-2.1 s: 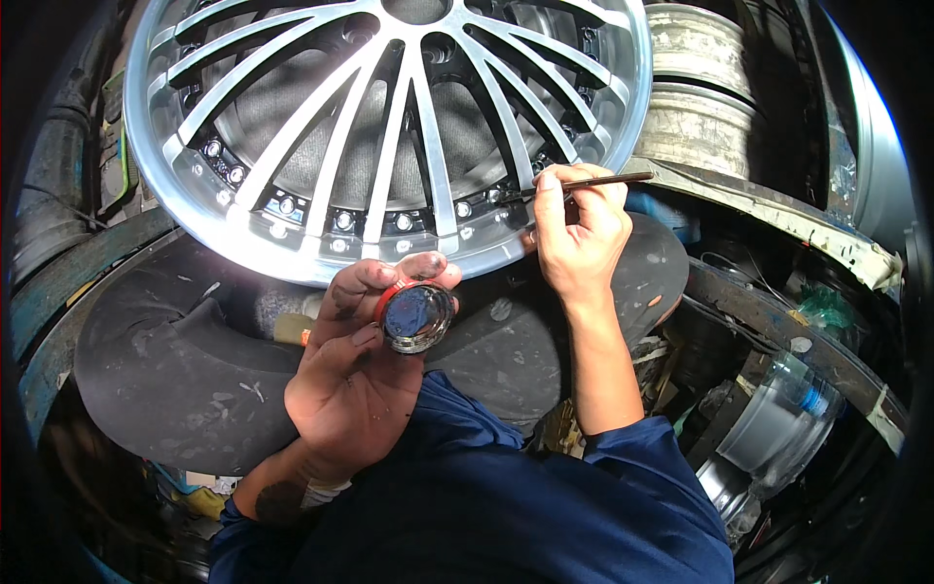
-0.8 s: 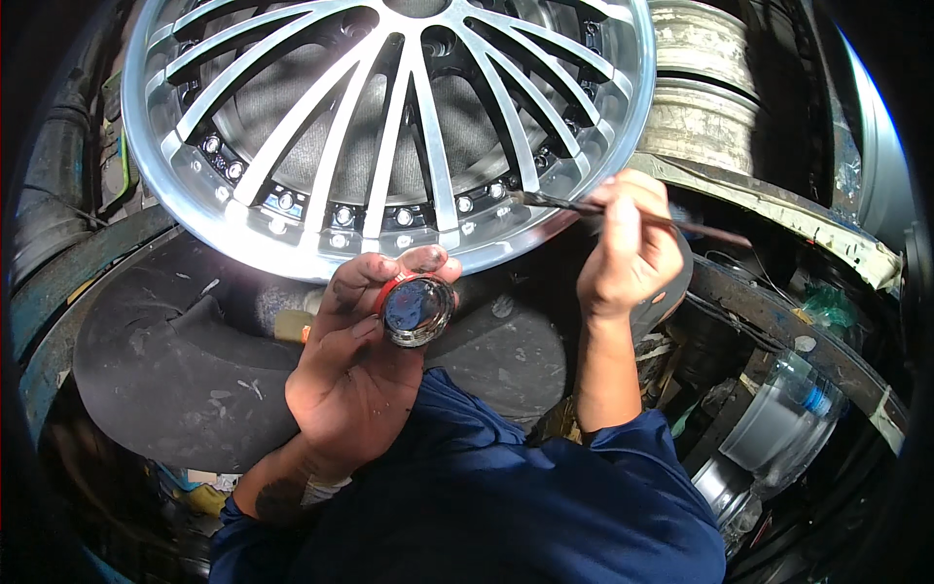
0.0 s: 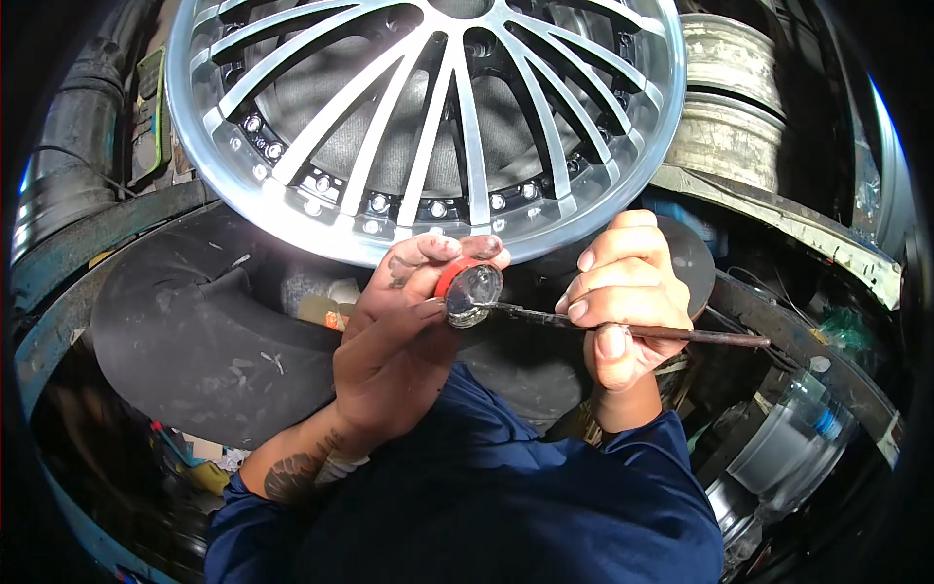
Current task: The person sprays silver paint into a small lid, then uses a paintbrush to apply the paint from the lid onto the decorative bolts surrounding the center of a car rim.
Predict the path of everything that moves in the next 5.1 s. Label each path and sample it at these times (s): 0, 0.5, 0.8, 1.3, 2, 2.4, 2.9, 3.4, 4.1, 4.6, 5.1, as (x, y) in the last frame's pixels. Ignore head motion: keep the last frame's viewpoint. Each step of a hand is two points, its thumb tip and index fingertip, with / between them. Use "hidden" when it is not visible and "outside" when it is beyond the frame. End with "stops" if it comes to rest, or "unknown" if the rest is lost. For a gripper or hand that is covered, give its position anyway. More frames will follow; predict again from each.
small red paint lid: (470, 292) (469, 291) (452, 285) (424, 280) (424, 282) (427, 279) (431, 276) (453, 278) (455, 279) (456, 283) (434, 271)
thin brown paintbrush: (620, 327) (627, 321) (658, 241) (594, 196) (577, 196) (577, 196) (615, 204) (630, 323) (623, 326) (623, 322) (640, 206)
left hand: (426, 301)/(446, 236) (428, 302)/(444, 237) (403, 298)/(420, 226) (363, 298)/(392, 214) (360, 297)/(394, 217) unknown
right hand: (583, 330)/(575, 308) (603, 320)/(587, 302) (652, 223)/(638, 212) (558, 187)/(559, 185) (541, 193)/(546, 189) (542, 193)/(546, 189) (578, 191)/(575, 188) (604, 324)/(589, 298) (585, 319)/(578, 293) (588, 311)/(576, 286) (625, 189)/(614, 185)

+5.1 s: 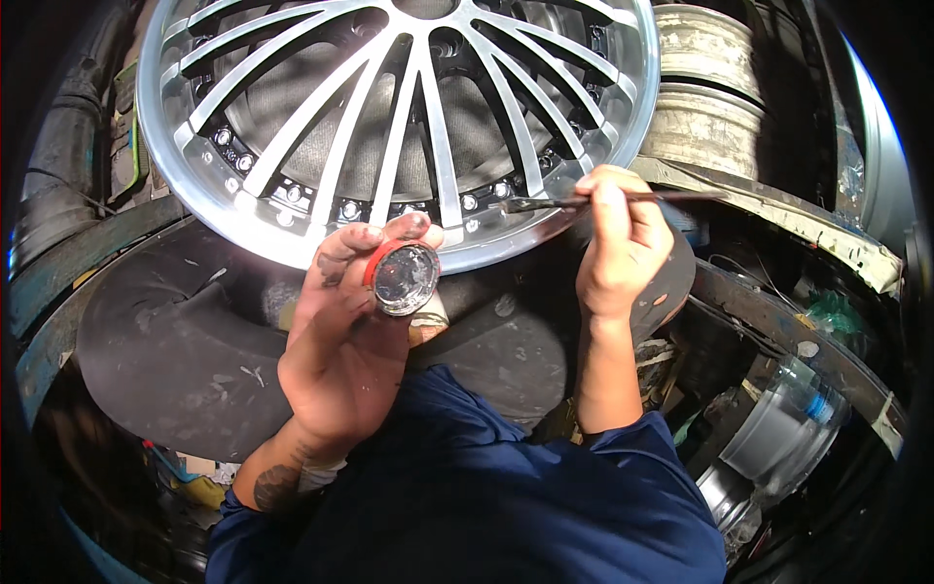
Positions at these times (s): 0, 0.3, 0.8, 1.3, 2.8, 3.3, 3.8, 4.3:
small red paint lid: (403, 277) (397, 277) (398, 281) (397, 282) (401, 285) (399, 284) (300, 261) (268, 270)
thin brown paintbrush: (613, 200) (584, 184) (560, 183) (555, 186) (574, 321) (573, 318) (578, 231) (500, 216)
left hand: (356, 297)/(369, 222) (346, 301)/(361, 221) (348, 300)/(364, 224) (347, 300)/(364, 226) (361, 309)/(377, 228) (357, 301)/(373, 229) (258, 295)/(262, 212) (210, 311)/(215, 225)
right hand: (598, 183)/(586, 180) (543, 181)/(545, 178) (520, 188)/(526, 185) (516, 189)/(522, 185) (535, 326)/(527, 295) (533, 320)/(525, 290) (551, 215)/(538, 206) (460, 216)/(462, 204)

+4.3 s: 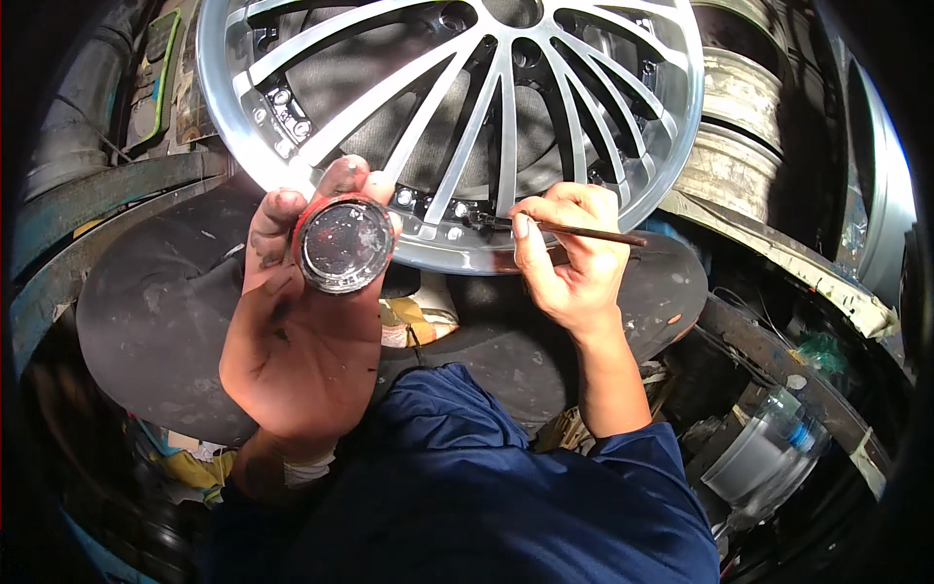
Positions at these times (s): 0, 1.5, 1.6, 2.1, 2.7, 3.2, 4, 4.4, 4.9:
small red paint lid: (344, 244) (358, 251) (360, 252) (363, 250) (419, 258) (424, 261) (399, 247) (385, 247) (383, 255)
thin brown paintbrush: (558, 228) (549, 233) (548, 232) (549, 230) (599, 320) (597, 315) (598, 223) (560, 218) (542, 216)
left hand: (269, 279)/(285, 184) (288, 274)/(311, 177) (286, 274)/(315, 177) (299, 272)/(321, 174) (368, 274)/(391, 191) (380, 282)/(395, 199) (343, 267)/(358, 183) (323, 273)/(342, 184) (320, 274)/(341, 179)
right hand: (519, 222)/(525, 211) (513, 226)/(518, 213) (512, 227)/(518, 215) (515, 226)/(520, 212) (570, 333)/(566, 294) (550, 316)/(547, 284) (566, 214)/(565, 204) (519, 217)/(526, 204) (505, 218)/(512, 202)

